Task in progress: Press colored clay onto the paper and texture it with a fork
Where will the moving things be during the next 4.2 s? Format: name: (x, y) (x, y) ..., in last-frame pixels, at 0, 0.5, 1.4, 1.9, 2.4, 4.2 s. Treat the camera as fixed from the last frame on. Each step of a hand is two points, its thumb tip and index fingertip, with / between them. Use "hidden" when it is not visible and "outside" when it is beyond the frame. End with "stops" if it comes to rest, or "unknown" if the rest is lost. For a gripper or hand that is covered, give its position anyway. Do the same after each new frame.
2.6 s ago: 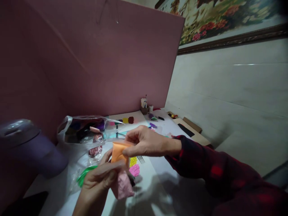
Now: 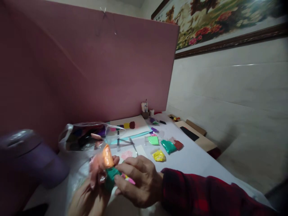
bunch of clay packets (orange, pink, teal): (105, 167) (109, 170) (115, 172) (113, 172) stops
small brown clay packet: (98, 145) (98, 145) (98, 145) (95, 142) (92, 140) hidden
left hand: (100, 166)/(101, 153) (106, 167)/(107, 161) (110, 169)/(113, 169) (112, 170)/(115, 161) (115, 171)/(119, 162) (106, 169)/(113, 160)
right hand: (116, 191)/(116, 178) (118, 191)/(122, 185) (112, 143)/(109, 147) (97, 147)/(98, 150) (93, 142)/(90, 141) (97, 138)/(101, 133)

